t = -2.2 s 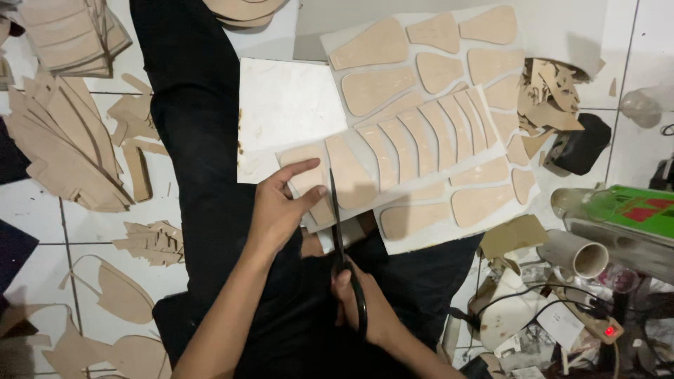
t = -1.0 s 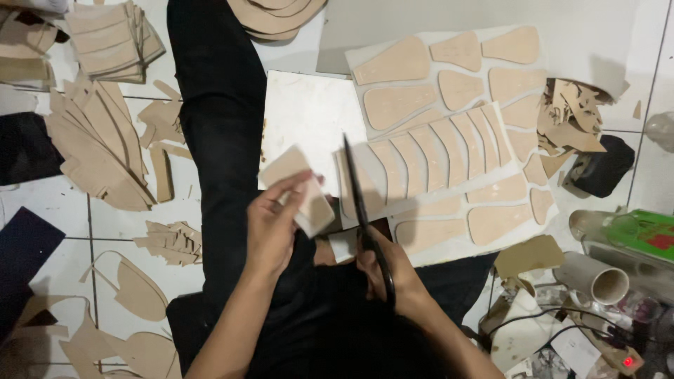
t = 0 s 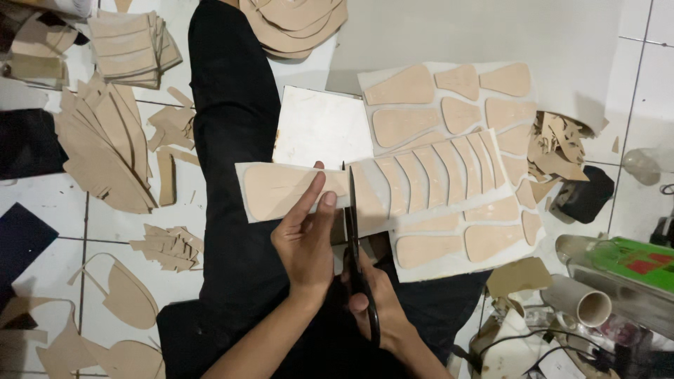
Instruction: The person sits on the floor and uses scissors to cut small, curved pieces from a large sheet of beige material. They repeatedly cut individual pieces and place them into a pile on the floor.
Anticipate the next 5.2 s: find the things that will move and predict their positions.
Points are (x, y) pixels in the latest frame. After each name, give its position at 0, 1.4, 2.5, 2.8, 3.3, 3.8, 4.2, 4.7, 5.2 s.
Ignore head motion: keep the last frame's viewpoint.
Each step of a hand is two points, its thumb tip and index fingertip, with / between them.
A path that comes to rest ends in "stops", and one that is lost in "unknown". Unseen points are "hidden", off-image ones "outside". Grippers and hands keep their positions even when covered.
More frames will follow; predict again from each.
black scissors: (356, 258) (399, 305) (379, 272) (375, 253) (366, 234) (383, 292) (388, 291) (375, 292) (393, 230)
strip of curved beige pieces: (432, 177) (409, 182) (408, 184) (407, 183) (409, 183) (418, 183) stops
beige wedge cutout: (290, 191) (300, 161) stops
beige wedge cutout: hidden hidden hidden hidden hidden (312, 265) (321, 269) (314, 280) (324, 222)
left hand: (332, 198)/(321, 176) (352, 217)/(350, 210) (354, 217)/(348, 194) (354, 219)/(348, 196) (345, 227)/(343, 205) (303, 266)/(338, 244) (316, 271)/(349, 245) (308, 285)/(336, 240) (314, 212)/(310, 205)
right hand: (365, 299)/(344, 279) (397, 325)/(393, 338) (378, 288)/(373, 304) (379, 271)/(367, 277) (367, 252)/(352, 250) (408, 338)/(365, 294) (415, 338)/(385, 319) (382, 318)/(377, 325) (337, 249)/(355, 251)

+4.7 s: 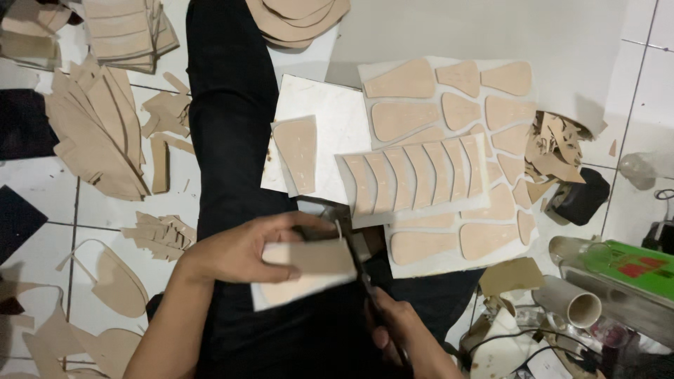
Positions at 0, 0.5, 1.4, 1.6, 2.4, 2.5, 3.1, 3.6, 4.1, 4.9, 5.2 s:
black scissors: (368, 286) (387, 224) (391, 238) (386, 237) (392, 227) (392, 225) (425, 247) (464, 277) (463, 277) (403, 291) (394, 285)
strip of curved beige pieces: (415, 178) (415, 178) (415, 178) (415, 178) (415, 178) (415, 178) (415, 178) (424, 179) (420, 171) (365, 170) (366, 170)
beige wedge cutout: (296, 155) (296, 155) (302, 143) (303, 143) (162, 51) (162, 39) outside outside outside hidden hidden
beige wedge cutout: (305, 272) (318, 215) (303, 139) (304, 139) (162, 46) (162, 35) outside outside outside hidden hidden
left hand: (299, 277)/(329, 232) (308, 203)/(304, 197) (304, 151)/(275, 127) (303, 151)/(277, 125) (154, 37)/(154, 31) (158, 25)/(148, 19) (229, 55)/(224, 50) (375, 186)/(356, 155) (396, 192)/(394, 171) (332, 197)/(325, 170) (331, 196)/(325, 169)
right hand: (374, 313)/(368, 320) (330, 242)/(349, 245) (355, 256)/(374, 259) (351, 258)/(369, 259) (358, 248)/(373, 251) (359, 247)/(375, 252) (397, 258)/(402, 275) (443, 278)/(432, 288) (439, 281)/(431, 292) (407, 315)/(387, 308) (400, 299)/(375, 302)

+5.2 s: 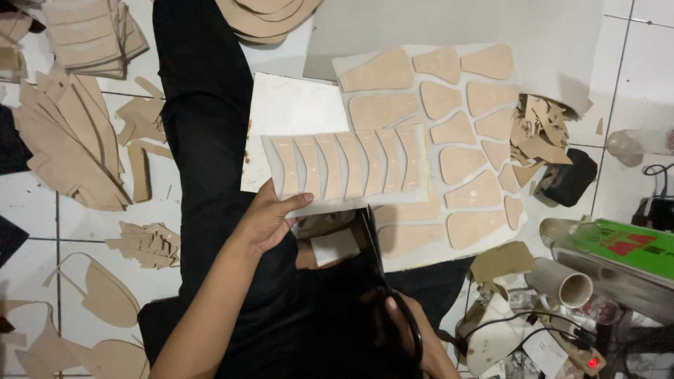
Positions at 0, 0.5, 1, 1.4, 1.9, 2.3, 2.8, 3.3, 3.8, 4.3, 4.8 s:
black scissors: (382, 282) (372, 264) (374, 269) (373, 269) (366, 272) (363, 272) (371, 272) (379, 277) (390, 252) (369, 250) (367, 270)
left hand: (312, 197)/(305, 169) (309, 197)/(307, 175) (303, 186)/(307, 177) (310, 195)/(309, 173) (308, 192)/(303, 168) (312, 188)/(251, 134) (292, 203)/(280, 191) (304, 194)/(296, 179) (302, 195)/(301, 187) (304, 197)/(302, 199) (312, 196)/(289, 168)
right hand: (388, 297)/(365, 301) (370, 280)/(352, 285) (374, 283)/(355, 287) (373, 286)/(355, 290) (366, 292)/(351, 291) (363, 292)/(350, 293) (373, 292)/(354, 292) (374, 297)/(361, 303) (389, 262)/(381, 272) (366, 272)/(362, 274) (364, 291)/(356, 294)

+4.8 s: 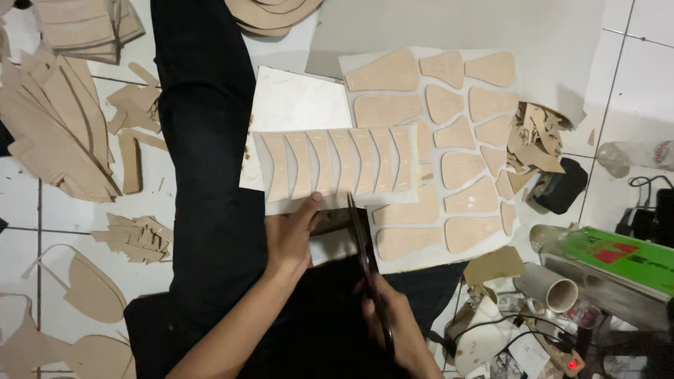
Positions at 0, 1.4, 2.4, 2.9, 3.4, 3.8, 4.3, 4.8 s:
black scissors: (368, 272) (341, 259) (337, 226) (397, 198) (402, 164) (407, 165) (445, 200) (472, 213)
strip of curved beige pieces: (338, 166) (343, 174) (328, 181) (366, 155) (371, 173) (376, 170) (125, 76) (109, 34)
short section of curved beige pieces: hidden hidden hidden (329, 202) (358, 171) (375, 168) (122, 72) (107, 30)
left hand: (316, 195)/(292, 166) (320, 203)/(302, 181) (305, 212)/(297, 197) (344, 238)/(330, 215) (339, 184)/(303, 165) (360, 190)/(343, 175) (101, 76)/(99, 67) outside
right hand: (364, 293)/(355, 295) (340, 279)/(331, 296) (336, 242)/(337, 271) (350, 223)/(377, 212) (379, 192)/(401, 190) (382, 193)/(401, 182) (434, 203)/(425, 205) (453, 230)/(452, 231)

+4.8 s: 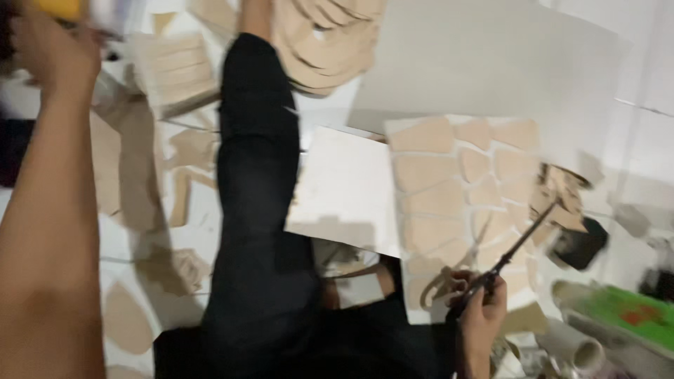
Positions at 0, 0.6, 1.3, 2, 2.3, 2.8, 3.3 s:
black scissors: (499, 265) (532, 317) outside (433, 373) (434, 378) (427, 363) (425, 337)
large sheet of beige wedge shapes: (465, 213) (460, 211) (440, 216) (442, 217) (437, 220) (425, 231) (423, 233)
left hand: (110, 32)/(47, 11) (442, 271)/(415, 284) (385, 291)/(383, 273) (388, 294)/(386, 276) (384, 303)/(382, 283) (373, 322)/(373, 301) (373, 297)/(372, 277)
right hand: (480, 281)/(479, 281) (504, 300)/(510, 309) outside outside outside outside/(403, 376) (436, 357)/(404, 329)

